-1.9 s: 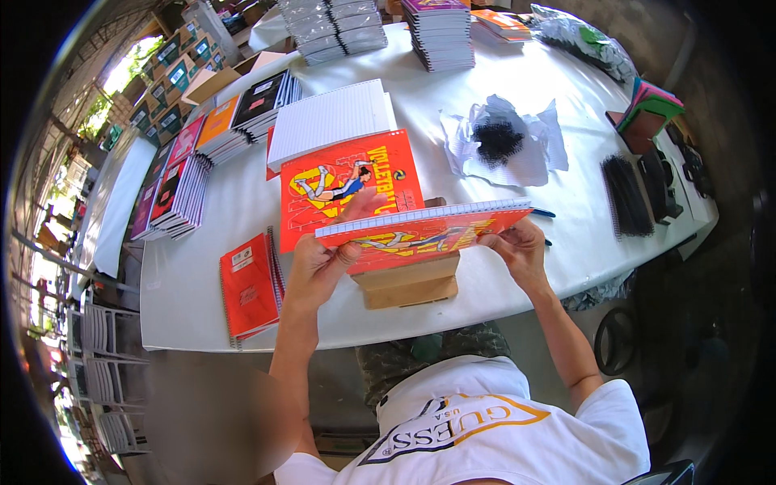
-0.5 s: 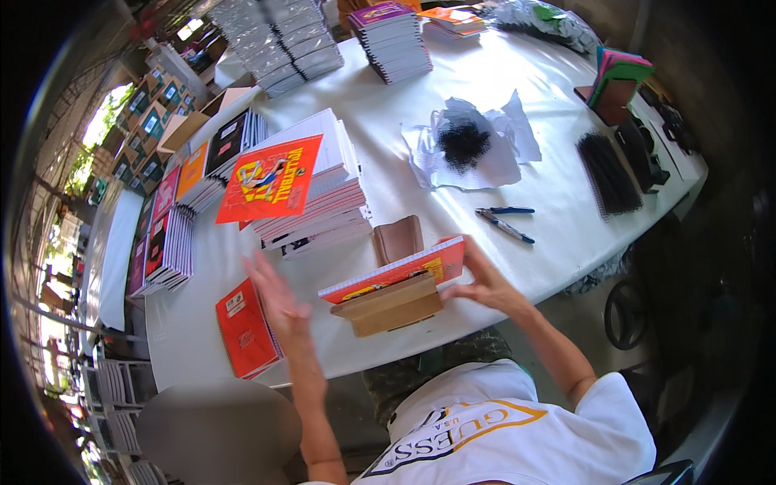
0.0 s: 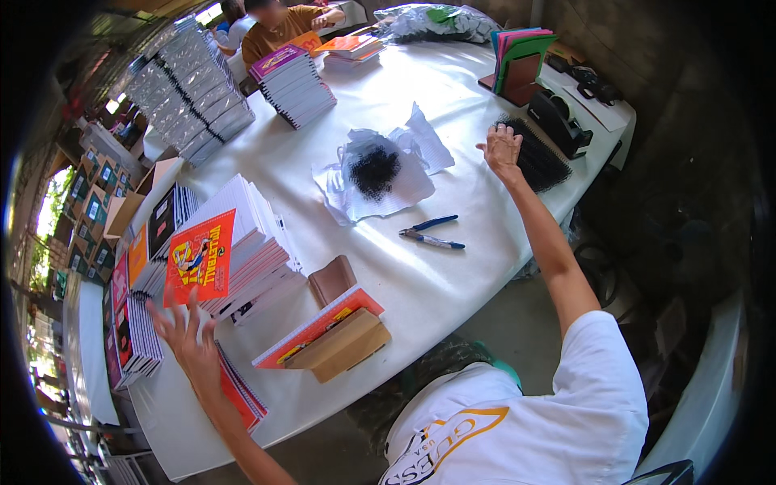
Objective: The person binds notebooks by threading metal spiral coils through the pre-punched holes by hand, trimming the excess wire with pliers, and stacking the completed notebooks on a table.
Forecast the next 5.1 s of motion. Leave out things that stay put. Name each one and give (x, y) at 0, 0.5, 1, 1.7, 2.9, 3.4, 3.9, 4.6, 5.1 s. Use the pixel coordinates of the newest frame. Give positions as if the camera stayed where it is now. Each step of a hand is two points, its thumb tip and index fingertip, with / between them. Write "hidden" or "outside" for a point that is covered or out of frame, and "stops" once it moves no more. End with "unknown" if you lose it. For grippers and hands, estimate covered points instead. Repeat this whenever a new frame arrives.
black spiral coil: hidden (490, 175) (398, 259) (409, 260) (393, 275) (393, 280) (376, 281) (348, 304) (335, 307)
brown leather pad: (332, 279) (332, 279) (332, 279) (332, 279) (364, 283) (354, 285) (334, 299) (312, 313) (301, 319)
left hand: (213, 318)/(187, 291) (257, 284)/(223, 244) (355, 300)/(338, 265) (363, 306)/(346, 270) (363, 310)/(302, 263) (358, 315)/(297, 268) (346, 322)/(284, 276) (325, 334)/(263, 294) (294, 349)/(230, 338)
right hand: (486, 142)/(490, 136) (466, 154)/(461, 152) (375, 282)/(363, 277) (386, 289)/(375, 279) (374, 272)/(357, 276) (372, 262)/(353, 274) (354, 269)/(341, 281) (321, 299)/(316, 301) (305, 311)/(313, 302)

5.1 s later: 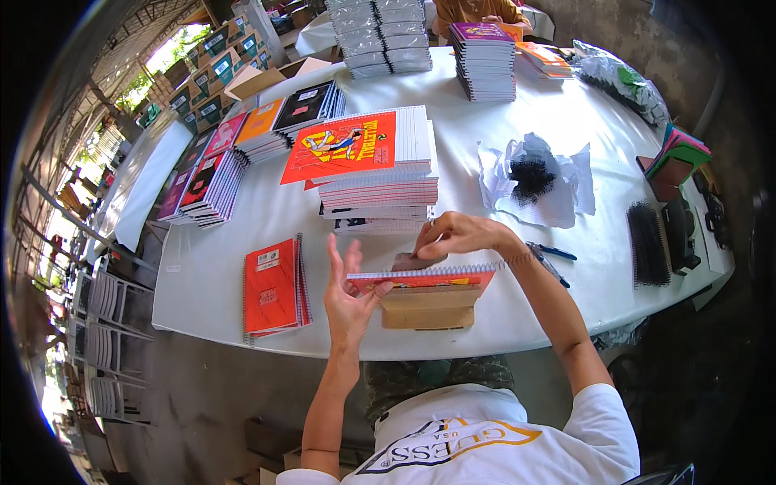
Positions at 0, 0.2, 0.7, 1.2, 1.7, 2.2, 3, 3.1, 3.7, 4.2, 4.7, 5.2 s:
orange volleyball notebook: (421, 280) (425, 281) (425, 279) (399, 261) (425, 273) (423, 270) (268, 280) stops
loose orange volleyball cover sheet: (341, 145) (341, 145) (341, 145) (341, 145) (341, 145) (341, 145) (341, 145) (341, 145) (368, 142) (382, 133) hidden hidden
orange volleyball notebook: (400, 137) (400, 137) (400, 137) (400, 137) (400, 137) (400, 137) (400, 137) (400, 137) (370, 144) (383, 133) (456, 280) (424, 276)
black spiral coil: (446, 269) (434, 272) (433, 269) (409, 241) (473, 286) (471, 281) (294, 275) (295, 272) hidden hidden (300, 280) (300, 280)
brown leather pad: (417, 261) (415, 261) (399, 256) (455, 231) hidden hidden (452, 246) stops
blue-handled pliers: (548, 259) (548, 259) (548, 259) (548, 259) (535, 283) (481, 351) (520, 290) (524, 283) (538, 256) stops
left hand: (393, 284)/(335, 238) (387, 280)/(343, 240) (380, 282)/(338, 244) (316, 235)/(322, 217) (454, 328)/(451, 289) (444, 323)/(448, 284) (309, 327)/(289, 292) (306, 310)/(283, 272) (316, 176)/(304, 160) (321, 158)/(289, 124) (392, 282)/(390, 246) (388, 313)/(336, 256)
right hand: (422, 257)/(425, 254) (424, 250)/(419, 251) (403, 253)/(406, 253) (462, 271)/(456, 243) (527, 296)/(527, 270) (469, 368)/(460, 340) (481, 201)/(481, 183) (421, 143)/(446, 140) (407, 123)/(432, 117) (434, 139)/(457, 117) (490, 286)/(494, 275) (459, 315)/(473, 265)

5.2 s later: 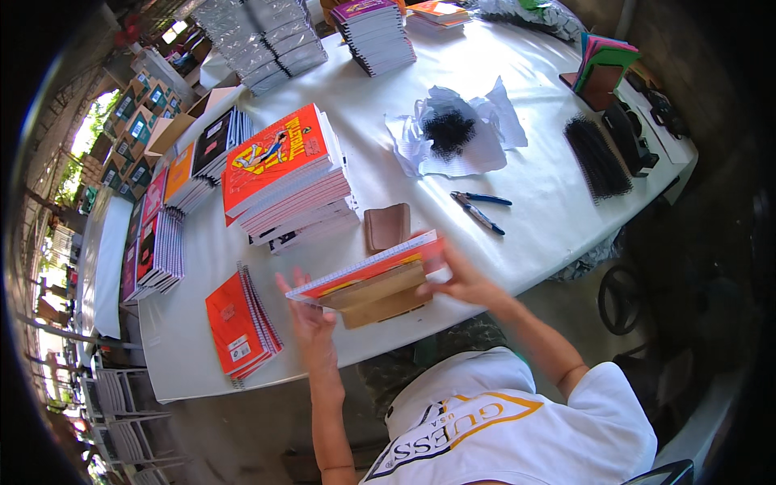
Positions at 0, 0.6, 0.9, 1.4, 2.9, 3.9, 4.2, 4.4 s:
orange volleyball notebook: (364, 268) (363, 272) (363, 272) (363, 272) (357, 285) stops
black spiral coil: hidden hidden (578, 174) (580, 172) (478, 207) (444, 231) (452, 242) (449, 239)
brown leather pad: (387, 227) (387, 227) (387, 227) (387, 227) (387, 227) (416, 234) (418, 225) (405, 232)
left hand: (340, 317)/(279, 277) (278, 338)/(233, 328) (268, 335)/(224, 325) (264, 329)/(218, 316) (426, 268)/(416, 225) (413, 264)/(363, 205) (409, 272)/(354, 209) (400, 275)/(350, 213)
right hand: (417, 293)/(414, 238) (574, 135)/(577, 135) (566, 139)/(567, 138) (560, 148)/(557, 137) (441, 253)/(433, 254) (424, 235)/(404, 236) (435, 223)/(401, 234) (421, 233)/(393, 238)

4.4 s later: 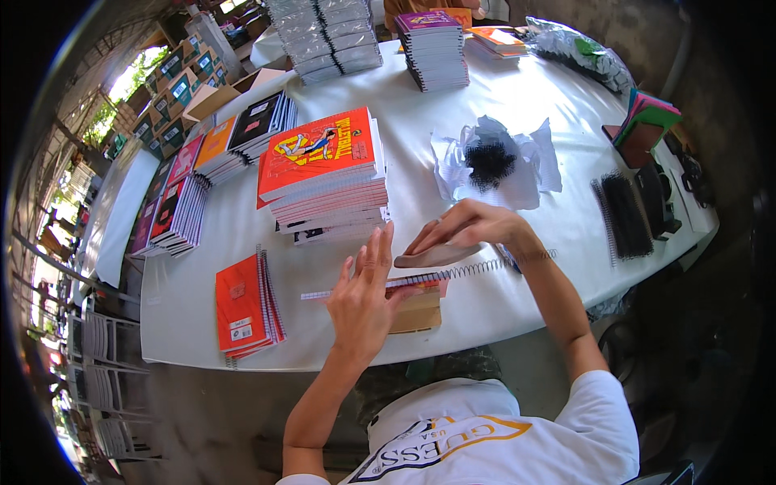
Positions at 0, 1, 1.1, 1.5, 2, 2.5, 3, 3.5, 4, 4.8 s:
orange volleyball notebook: (373, 289) (373, 288) (378, 285) (380, 284) (382, 282) (382, 280) (377, 280) (372, 275) (232, 278) (221, 305)
black spiral coil: (473, 268) (436, 276) (426, 267) (392, 279) (388, 273) (380, 269) (416, 291) (420, 272) (224, 260) (265, 279)
brown leather pad: (436, 255) (386, 270) (384, 262) (368, 267) (353, 263) (422, 245) (443, 251) stops
blue-handled pliers: (507, 257) (507, 257) (507, 257) (507, 257) (507, 257) (507, 257) (508, 243) (446, 349) (505, 243) (521, 243)
left hand: (418, 292)/(385, 224) (371, 292)/(328, 234) (366, 291)/(313, 236) (343, 291)/(287, 256) (333, 290)/(292, 259) (331, 283)/(322, 244) (407, 327)/(387, 287) (419, 318)/(411, 281) (223, 295)/(200, 270) (187, 293)/(199, 281)
right hand: (448, 257)/(420, 256) (393, 265)/(373, 262) (391, 257)/(370, 258) (373, 257)/(359, 259) (353, 261)/(346, 259) (423, 255)/(423, 241) (500, 259)/(499, 237) (438, 359)/(429, 335) (507, 241)/(503, 225) (237, 316)/(219, 312)

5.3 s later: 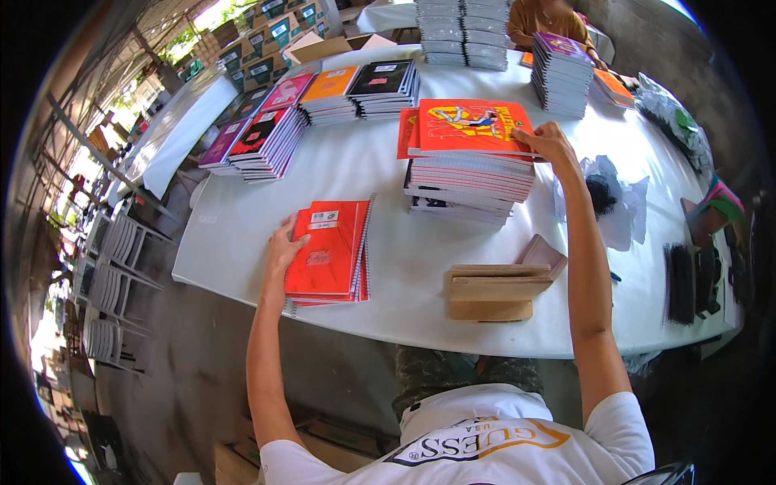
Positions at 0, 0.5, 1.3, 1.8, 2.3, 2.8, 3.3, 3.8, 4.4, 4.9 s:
orange volleyball notebook: (474, 126) (525, 230) (488, 275) (488, 275) (488, 275) (486, 277) (479, 279) (489, 278) stops
black spiral coil: hidden hidden hidden (654, 293) (595, 280) (607, 292) (591, 311) (589, 297) (576, 297) (597, 292)
brown leather pad: (542, 258) (542, 258) (542, 258) (542, 258) (542, 258) (542, 258) (542, 264) (540, 276) (561, 275) (563, 270)
left hand: (306, 236)/(292, 213) (467, 226)/(454, 178) (412, 285)/(358, 236) (399, 264)/(344, 225) (547, 292)/(557, 237) (544, 292)/(561, 254) (553, 309)/(559, 269) (544, 298)/(557, 226) (540, 297)/(560, 228) (530, 298)/(546, 224)
right hand: (507, 131)/(534, 139) (569, 243)/(579, 224) (660, 263)/(664, 260) (669, 257)/(669, 255) (584, 280)/(580, 268) (573, 292)/(576, 282) (566, 289)/(562, 282) (574, 284)/(549, 271) (580, 281)/(556, 270) (589, 276)/(554, 266)

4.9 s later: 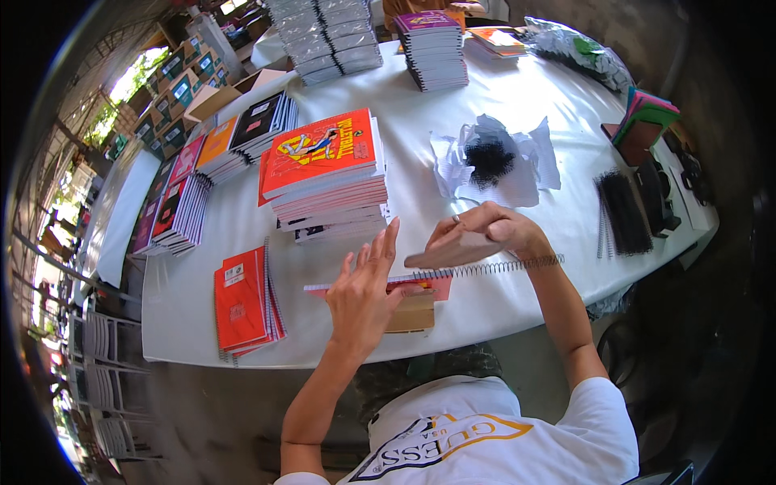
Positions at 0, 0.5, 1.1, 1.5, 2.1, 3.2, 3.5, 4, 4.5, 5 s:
orange volleyball notebook: (378, 287) (379, 286) (383, 286) (383, 284) (385, 283) (388, 285) (389, 275) (360, 281) (243, 297) (236, 301)
black spiral coil: (483, 268) (467, 268) (439, 265) (419, 269) (398, 271) (424, 298) (434, 278) (382, 278) (267, 290) (263, 292)
brown leather pad: (453, 251) (426, 264) (398, 255) (380, 263) (374, 255) hidden hidden (407, 242) stops
blue-handled pliers: (521, 241) (521, 241) (521, 241) (521, 241) (521, 241) (500, 247) (457, 352) (479, 288) (476, 238) (476, 238)
left hand: (420, 293)/(395, 219) (411, 292)/(382, 220) (391, 291)/(356, 223) (363, 285)/(307, 229) (337, 284)/(298, 249) (412, 344)/(395, 297) (425, 325)/(416, 286) (351, 317)/(327, 278) (270, 340)/(254, 308) (268, 279)/(233, 244)
right hand: (460, 256)/(425, 257) (438, 257)/(410, 256) (400, 261)/(391, 255) (384, 254)/(375, 252) (371, 255)/(366, 253) (503, 264)/(500, 240) (454, 362)/(444, 333) (478, 289)/(463, 279) (440, 184)/(439, 169) (372, 132)/(393, 132)

